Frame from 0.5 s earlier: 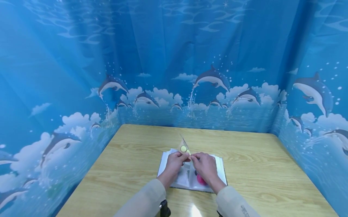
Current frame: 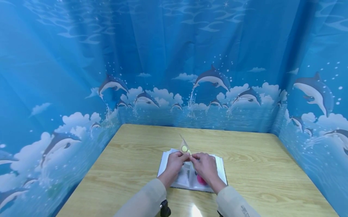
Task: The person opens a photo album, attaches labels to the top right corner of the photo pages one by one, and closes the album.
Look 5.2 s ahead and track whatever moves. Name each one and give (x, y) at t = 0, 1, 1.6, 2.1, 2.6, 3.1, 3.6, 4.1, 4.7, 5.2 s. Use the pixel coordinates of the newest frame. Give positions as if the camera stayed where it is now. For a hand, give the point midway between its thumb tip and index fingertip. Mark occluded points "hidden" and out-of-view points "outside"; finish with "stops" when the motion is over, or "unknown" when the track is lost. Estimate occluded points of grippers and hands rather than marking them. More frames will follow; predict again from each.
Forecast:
sheet of round stickers: (185, 146) (187, 148) (185, 150) (167, 146) (154, 149) (148, 153) stops
left hand: (189, 154) (188, 153) (182, 151) (165, 147) (149, 151) (136, 153) (134, 151) (154, 150) (181, 165) (181, 171)
right hand: (190, 157) (194, 157) (200, 155) (205, 156) (204, 157) (204, 158) (203, 159) (204, 160) (201, 157) (197, 154)

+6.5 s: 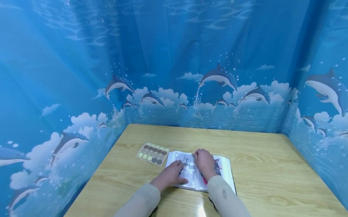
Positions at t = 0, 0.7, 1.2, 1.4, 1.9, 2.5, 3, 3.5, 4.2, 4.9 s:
right hand: (194, 155) (191, 158) (190, 159) (189, 160) (188, 163) stops

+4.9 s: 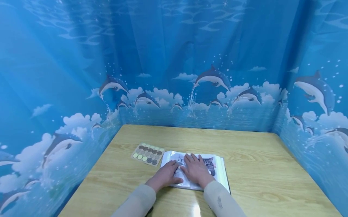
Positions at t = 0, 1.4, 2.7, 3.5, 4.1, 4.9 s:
left hand: (181, 173) (181, 172) (166, 161) (139, 148) (134, 150) (137, 154)
right hand: (182, 163) (184, 162) (202, 167) stops

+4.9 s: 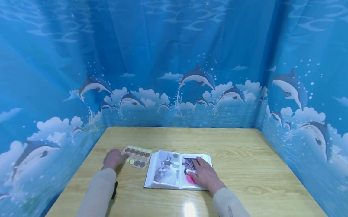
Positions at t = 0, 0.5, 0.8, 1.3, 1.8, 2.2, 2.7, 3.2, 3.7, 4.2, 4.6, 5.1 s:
sheet of round stickers: (136, 157) (139, 157) (139, 157) (140, 154) (139, 144) (147, 139) (156, 140) (163, 142) (169, 144) (174, 148) (175, 147) (178, 144)
left hand: (123, 157) (124, 155) (124, 154) (128, 149) (131, 139) (137, 135) (145, 137) (152, 138) (158, 141) (163, 143) (164, 144) (168, 147)

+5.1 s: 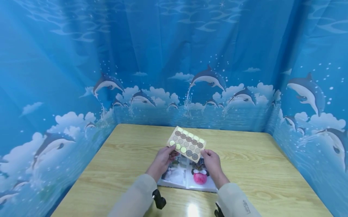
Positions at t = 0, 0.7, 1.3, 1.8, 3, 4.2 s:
sheet of round stickers: (186, 144) (186, 145) (184, 143) (182, 144) (186, 146) (170, 145)
left hand: (177, 146) (185, 151) (188, 152) (189, 154) (187, 152) (171, 149)
right hand: (201, 151) (201, 149) (190, 154) (190, 156) (194, 156) (202, 159)

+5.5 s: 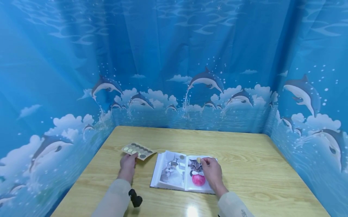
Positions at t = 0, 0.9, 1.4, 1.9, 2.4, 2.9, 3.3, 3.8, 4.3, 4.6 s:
round brown sticker: (199, 160) (200, 159) (201, 160) (204, 158) (209, 156) (209, 157) (207, 157) (208, 158) hidden hidden
left hand: (135, 153) (157, 150) (175, 156) (191, 170) (196, 179) stops
right hand: (201, 161) (202, 160) (204, 160) (207, 159) (212, 156) (212, 157) (209, 157) (211, 158) (206, 160) (205, 161)

